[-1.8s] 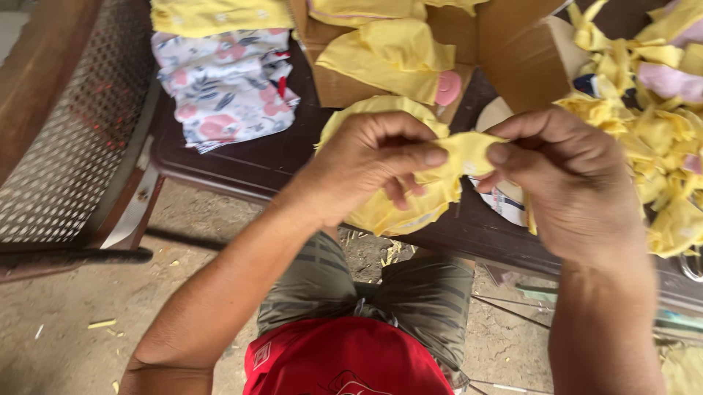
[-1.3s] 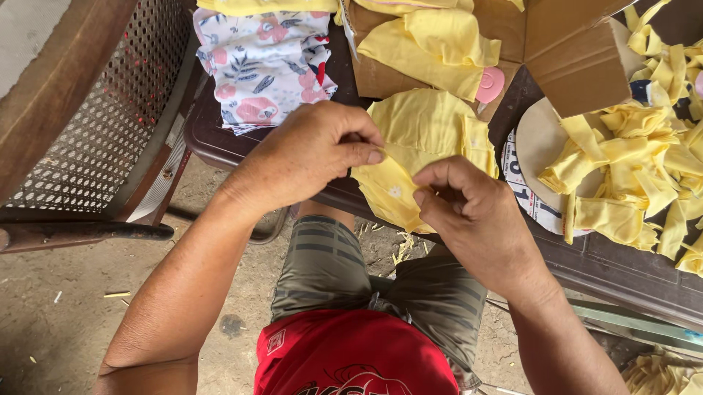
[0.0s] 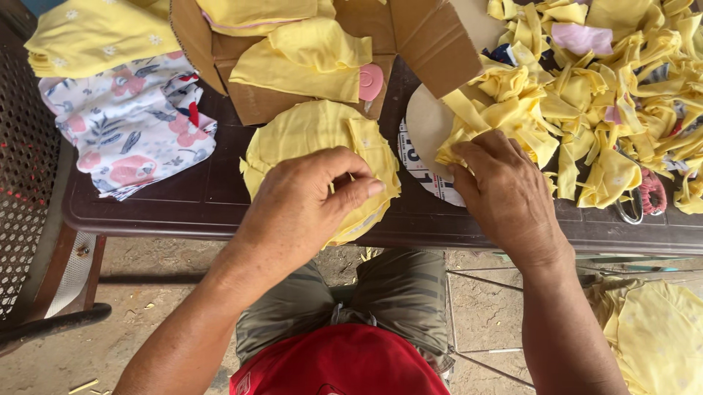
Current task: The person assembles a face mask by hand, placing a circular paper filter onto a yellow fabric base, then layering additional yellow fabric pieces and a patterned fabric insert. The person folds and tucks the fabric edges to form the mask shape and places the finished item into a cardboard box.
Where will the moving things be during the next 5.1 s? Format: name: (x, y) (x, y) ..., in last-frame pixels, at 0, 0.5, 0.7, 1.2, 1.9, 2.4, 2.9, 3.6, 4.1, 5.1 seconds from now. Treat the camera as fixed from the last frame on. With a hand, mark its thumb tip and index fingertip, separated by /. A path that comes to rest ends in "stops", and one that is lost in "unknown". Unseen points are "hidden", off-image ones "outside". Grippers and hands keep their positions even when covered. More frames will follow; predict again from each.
yellow fabric strip: (467, 137) (487, 120) (468, 163) (463, 153) (474, 158) (456, 155) (455, 176) (444, 172) (455, 170) (409, 236)
left hand: (380, 189)/(365, 183) (415, 169)/(400, 182) (454, 148)/(451, 177) (468, 175)/(452, 177) (466, 148)/(457, 169) (458, 158)/(459, 161) (457, 176)/(452, 174) (447, 175)/(441, 176) (422, 169)/(427, 178) (426, 251)/(421, 226)
right hand: (457, 169)/(457, 146) (490, 138)/(493, 126) (483, 172)/(485, 161) (484, 171)/(482, 154) (512, 150)/(513, 137) (466, 170)/(468, 156) (472, 179)/(469, 168) (457, 181)/(458, 168) (501, 173)/(493, 162) (429, 239)/(427, 221)

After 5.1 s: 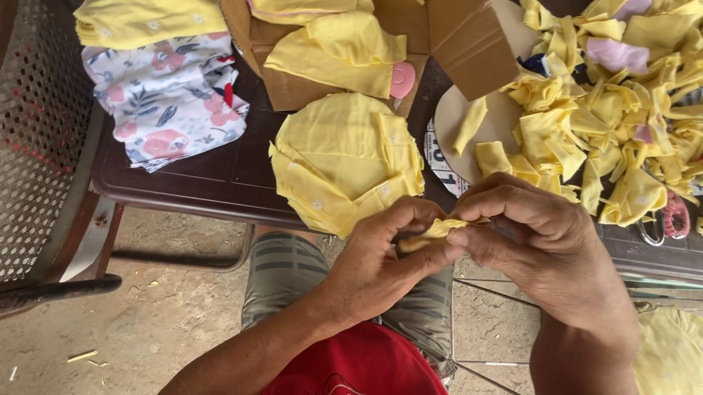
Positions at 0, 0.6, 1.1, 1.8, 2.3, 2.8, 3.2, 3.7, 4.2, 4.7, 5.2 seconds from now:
yellow fabric strip: (437, 232) (364, 109) (365, 106) (361, 113) stops
yellow fabric scrap: (494, 160) hidden hidden (508, 177) (478, 149) (298, 130) (297, 134) (310, 134) stops
wide yellow fabric scrap: hidden hidden hidden (522, 184) (522, 184) (522, 184) (522, 184) (522, 184) (522, 184) (551, 167) (377, 135)
left hand: (453, 249)/(450, 223) (334, 103)/(335, 97) (335, 86)/(319, 74) (433, 165)/(417, 157) (465, 180)/(458, 159) (275, 145)/(274, 146) (274, 148)/(258, 151) (276, 117)/(268, 125) outside (461, 95)/(455, 74) (371, 127)/(368, 113)
right hand: (457, 237)/(456, 219) (391, 97)/(396, 91) (405, 104)/(412, 100) (499, 150)/(506, 149) (505, 138)/(507, 126) (307, 106)/(312, 97) (295, 108)/(302, 100) (386, 65)/(389, 62) (600, 170)/(594, 156) (543, 151)/(535, 146) (389, 117)/(380, 101)

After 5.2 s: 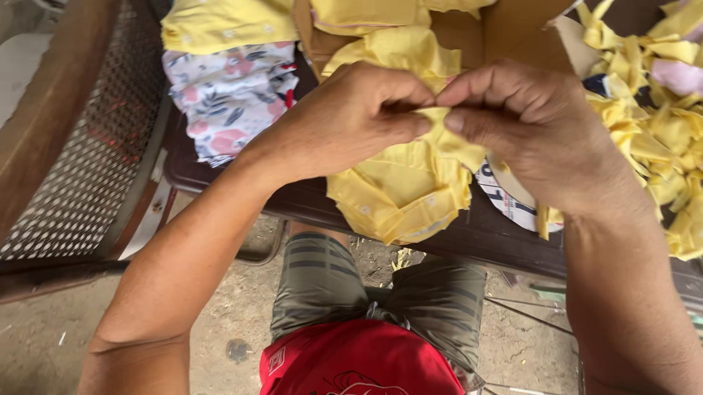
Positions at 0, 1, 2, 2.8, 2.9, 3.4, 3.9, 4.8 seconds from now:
wide yellow fabric scrap: (450, 137) (338, 173) (344, 183) stops
bunch of yellow fabric scraps: hidden hidden outside outside outside outside (622, 139) (463, 106)
floral fabric strip: hidden hidden hidden hidden hidden outside (624, 188) hidden
floral scrap with red patch: hidden hidden hidden hidden hidden outside (618, 165) hidden
left hand: (431, 130)/(426, 117) (343, 201)/(336, 198) (443, 4)/(431, 17) (449, 43)/(429, 51) (449, 44)/(431, 51) (466, 46)/(443, 54) (465, 44)/(446, 50) (432, 100)/(426, 98)
right hand: (449, 122)/(441, 106) (328, 130)/(331, 115) outside outside outside outside (664, 151)/(648, 135) (459, 101)/(456, 102)

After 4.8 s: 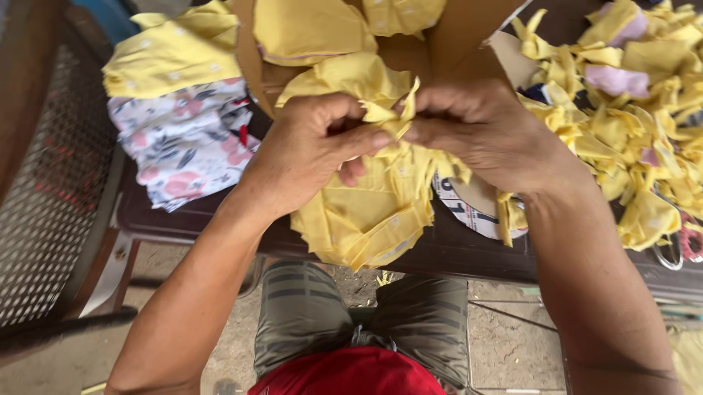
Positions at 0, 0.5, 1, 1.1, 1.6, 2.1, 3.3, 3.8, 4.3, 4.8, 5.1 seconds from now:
bunch of yellow fabric scraps: (412, 143) (359, 160) (346, 158) (342, 159) (352, 158) (363, 199) (363, 199) (363, 199) (363, 199) (379, 167) (375, 160)
yellow strip with white flowers: hidden hidden (316, 135) (311, 135) (288, 114) (330, 133) (427, 89) (359, 121) (356, 144) stops
left hand: (383, 139)/(379, 136) (340, 176)/(326, 152) (318, 146)/(318, 158) (313, 147)/(316, 156) (267, 118)/(278, 117) (312, 131)/(317, 127) (344, 160)/(345, 146) (348, 110)/(348, 110) (336, 164)/(326, 159) (346, 171)/(335, 172) (374, 164)/(347, 121)
right hand: (410, 136)/(407, 137) (376, 158)/(368, 151) (372, 172)/(367, 164) (373, 171)/(369, 165) (389, 144)/(378, 139) (372, 166)/(361, 149) (436, 106)/(420, 100) (379, 152)/(372, 149) (396, 161)/(391, 154) (401, 149)/(399, 146) (398, 151)/(394, 145)

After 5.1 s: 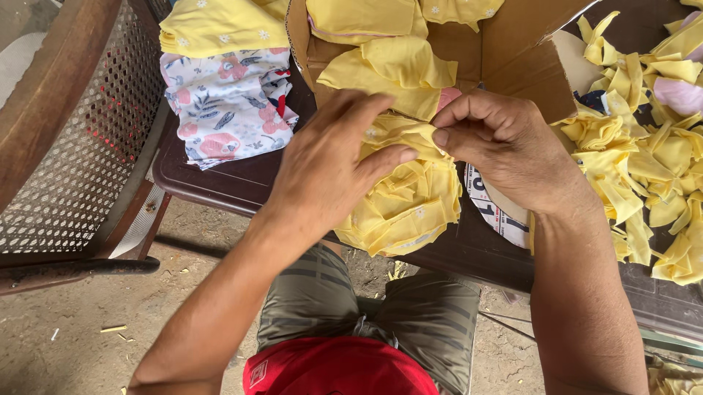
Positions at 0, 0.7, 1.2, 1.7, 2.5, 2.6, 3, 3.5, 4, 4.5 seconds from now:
bunch of yellow fabric scraps: (412, 148) (408, 170) (404, 190) stops
small yellow fabric scrap: hidden hidden (536, 158) (533, 151) (420, 183) (421, 181) (363, 185) (386, 180) (419, 182) hidden
floral fabric strip: (566, 207) (566, 207) (566, 207) (566, 207) (566, 207) (566, 207) (566, 207) (566, 207) (554, 198) (512, 206)
floral scrap with red patch: (554, 190) (554, 190) (554, 190) (554, 190) (554, 190) (554, 190) (554, 190) (554, 190) (549, 186) (525, 175)
left hand: (412, 151)/(391, 103) (386, 179)/(389, 171) (404, 169)/(398, 158) (464, 193)/(458, 175) (415, 177)/(413, 172) (406, 175)/(407, 175) (360, 172)/(351, 171) (371, 158)/(361, 144) (414, 187)/(403, 174) (489, 205)/(478, 168)
right hand: (437, 142)/(434, 135) (420, 167)/(416, 158) (560, 167)/(562, 159) (545, 166)/(539, 159) (433, 180)/(432, 170) (447, 175)/(442, 166) (426, 189)/(423, 172) (417, 176)/(421, 163) (558, 208)/(565, 195) (542, 190)/(535, 177)

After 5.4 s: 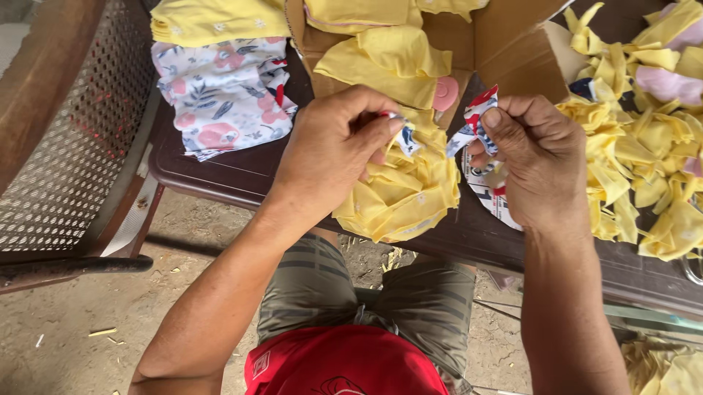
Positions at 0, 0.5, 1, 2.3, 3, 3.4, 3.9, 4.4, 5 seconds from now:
floral fabric strip: (402, 135) (374, 157) (414, 147) stops
floral scrap with red patch: (477, 118) (408, 129) (380, 146) stops
white floral fabric scrap: hidden hidden (495, 168) (384, 177) (398, 174) stops
thin rolled yellow fabric strip: (523, 208) (523, 208) (523, 208) (523, 208) (523, 208) (523, 208) (523, 208) (514, 203) (504, 199)
left hand: (400, 125)/(401, 121) (341, 132)/(333, 125) (343, 141)/(338, 131) (347, 158)/(340, 144) (375, 174)/(365, 157) (368, 158)/(360, 144) (347, 164)/(340, 152) (374, 173)/(367, 159) (468, 205)/(460, 190)
right hand: (493, 115)/(488, 115) (424, 133)/(411, 126) (541, 105)/(536, 91) (396, 169)/(395, 163) (507, 144)/(505, 137) (499, 145)/(492, 135) (508, 174)/(511, 169) (475, 179)/(474, 166) (512, 185)/(506, 182)

